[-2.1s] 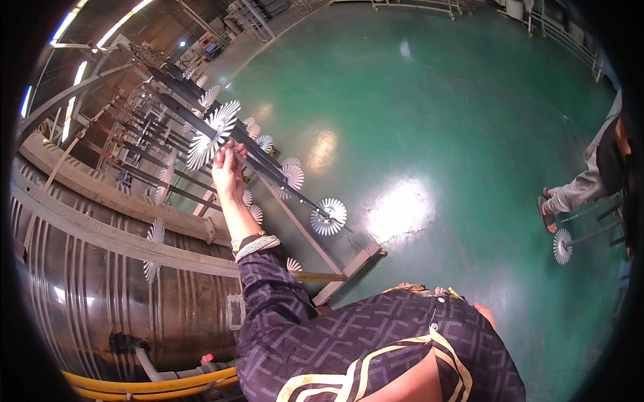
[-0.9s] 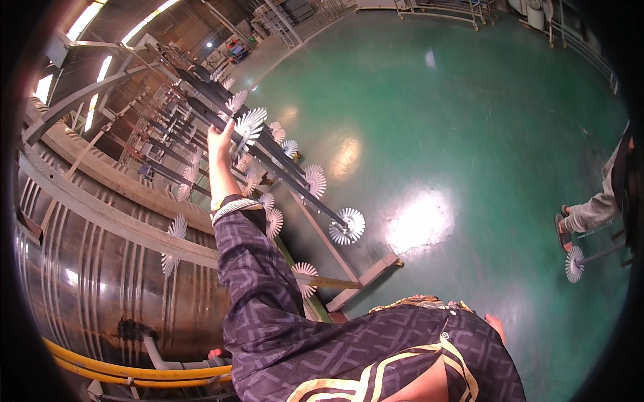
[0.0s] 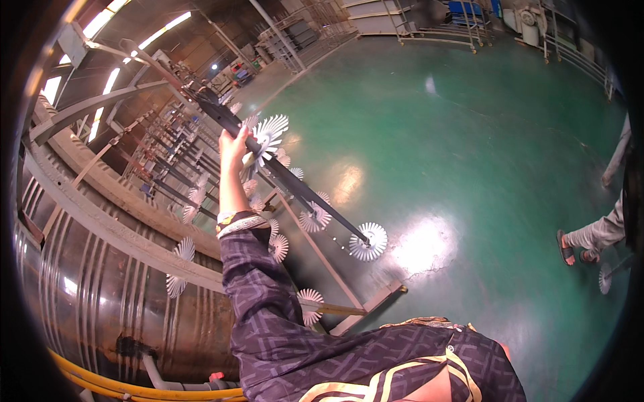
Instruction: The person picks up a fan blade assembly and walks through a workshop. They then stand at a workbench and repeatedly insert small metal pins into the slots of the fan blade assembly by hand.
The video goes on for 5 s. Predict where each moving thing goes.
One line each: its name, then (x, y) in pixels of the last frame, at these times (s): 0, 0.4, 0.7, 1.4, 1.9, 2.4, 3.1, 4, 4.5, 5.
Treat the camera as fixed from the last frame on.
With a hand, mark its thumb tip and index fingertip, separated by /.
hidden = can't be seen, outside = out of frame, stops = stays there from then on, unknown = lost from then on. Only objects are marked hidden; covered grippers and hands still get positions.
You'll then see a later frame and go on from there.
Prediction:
hooked metal rod with two bladed discs: (259, 149) (289, 134) (338, 119) (557, 127) (622, 138) hidden hidden hidden hidden hidden
left hand: (245, 126)/(241, 128) (267, 102)/(267, 103) (328, 85)/(326, 86) (557, 97)/(551, 92) unknown
right hand: (494, 334)/(492, 338) (490, 342)/(491, 346) (483, 358)/(484, 362) (520, 387)/(515, 392) (559, 368)/(552, 374) unknown

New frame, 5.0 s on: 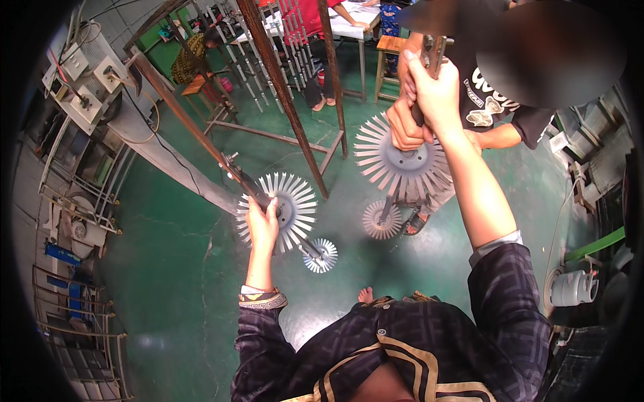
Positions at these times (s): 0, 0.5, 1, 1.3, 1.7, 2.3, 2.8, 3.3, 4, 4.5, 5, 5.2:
hooked metal rod with two bladed discs: (281, 212) (295, 202) (333, 185) (349, 180) (344, 166) (350, 133) hidden hidden hidden hidden hidden hidden
hooked metal rod with two bladed discs: (409, 158) (451, 186) (509, 226) (546, 260) (573, 265) (591, 241) (598, 192) (587, 140) (558, 81) (537, 51) (515, 29) (505, 22)
left hand: (272, 201)/(265, 196) (292, 188)/(284, 182) (334, 169)/(323, 161) (348, 163)/(332, 153) (339, 146)/(323, 139) (387, 221)/(372, 224) (510, 162)/(506, 162) (478, 178)/(476, 182) (494, 72)/(492, 72) (482, 84)/(483, 87) (467, 38)/(466, 39) (466, 37)/(466, 39)
right hand: (405, 53)/(414, 74) (496, 75)/(498, 91) (588, 142)/(586, 146) (622, 205)/(619, 207) unknown

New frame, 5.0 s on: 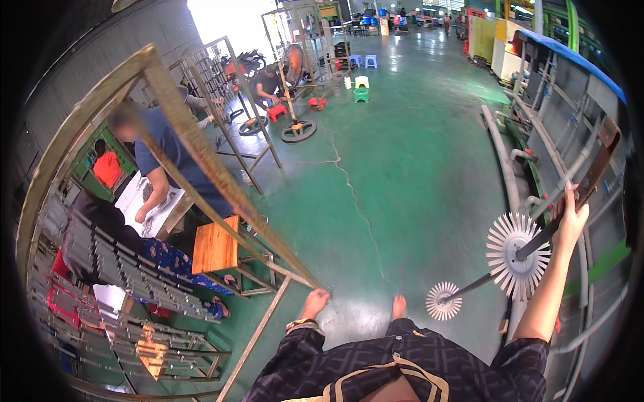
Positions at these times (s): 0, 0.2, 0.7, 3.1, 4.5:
hooked metal rod with two bladed discs: (521, 254) (489, 184) (397, 93) (260, 76) (312, 122)
left hand: (328, 294)/(326, 295) (341, 275)/(340, 276) (334, 268)/(335, 274) (335, 131)/(337, 132) (427, 164)/(425, 165)
right hand: (570, 181)/(569, 194) (517, 120)/(519, 132) (401, 53)/(405, 58) (245, 62)/(245, 64) (275, 97)/(276, 106)

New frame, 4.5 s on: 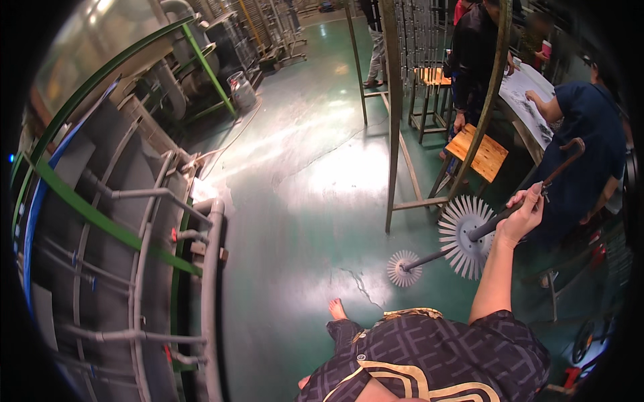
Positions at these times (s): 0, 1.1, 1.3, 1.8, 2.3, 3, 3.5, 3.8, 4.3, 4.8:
hooked metal rod with two bladed discs: (473, 236) (447, 216) (430, 214) (396, 217) (401, 218) (408, 272) (486, 352) (545, 371) hidden hidden
thin string of small metal parts: hidden (386, 31) (398, 23) (397, 20) (388, 50) (387, 113) (494, 185) (558, 251) (594, 315) hidden
left hand: (313, 368)/(316, 370) outside outside outside (382, 15)/(387, 15) (394, 60)/(400, 61) (507, 158)/(508, 163) (573, 237)/(572, 241) (603, 311)/(601, 316) unknown
right hand: (538, 186)/(528, 192) (517, 229)/(518, 238) (489, 237)/(492, 248) (440, 245)/(441, 264) (433, 255)/(430, 263) (438, 312)/(450, 331) (515, 387)/(527, 396) unknown

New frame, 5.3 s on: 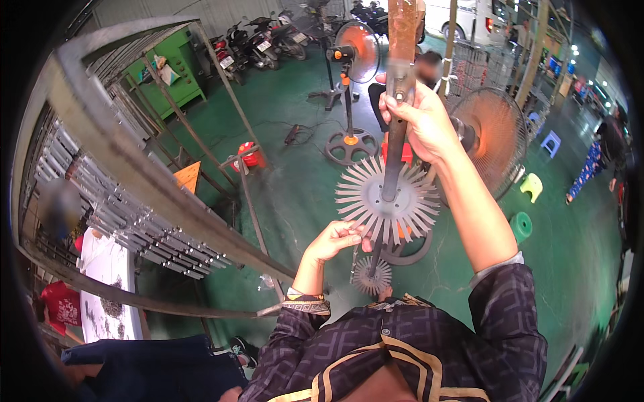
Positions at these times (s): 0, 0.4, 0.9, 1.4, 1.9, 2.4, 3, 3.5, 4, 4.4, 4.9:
hooked metal rod with two bladed discs: (388, 197) (368, 123) (357, 86) (370, 70) (384, 59) (394, 59) stops
thin string of small metal parts: (355, 258) (355, 163) (335, 111) (338, 93) (363, 73) (373, 69) (377, 70) stops
left hand: (359, 240)/(366, 233) (324, 186)/(324, 181) (306, 237)/(306, 239) (286, 201)/(288, 205) (278, 176)/(278, 180) (278, 170)/(279, 171) (288, 137)/(288, 140) (286, 136)/(286, 139) (291, 134)/(291, 136) (311, 127)/(311, 129) (309, 138)/(308, 140)
right hand: (385, 98)/(378, 79) (358, 57)/(352, 46) (358, 41)/(358, 34) (381, 34)/(383, 28) (397, 32)/(400, 28) (411, 35)/(415, 32) (415, 39)/(419, 37) (413, 42)/(417, 39) (410, 42)/(413, 40) stops

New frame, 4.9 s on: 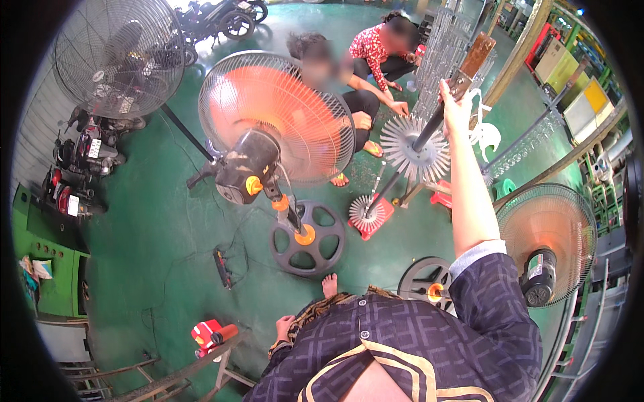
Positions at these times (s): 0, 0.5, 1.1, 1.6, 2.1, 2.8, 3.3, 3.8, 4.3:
right hand: (440, 83)/(445, 82) (441, 80)/(444, 79) (443, 80)/(445, 79) (446, 82)/(449, 80) (448, 84)/(453, 82) stops

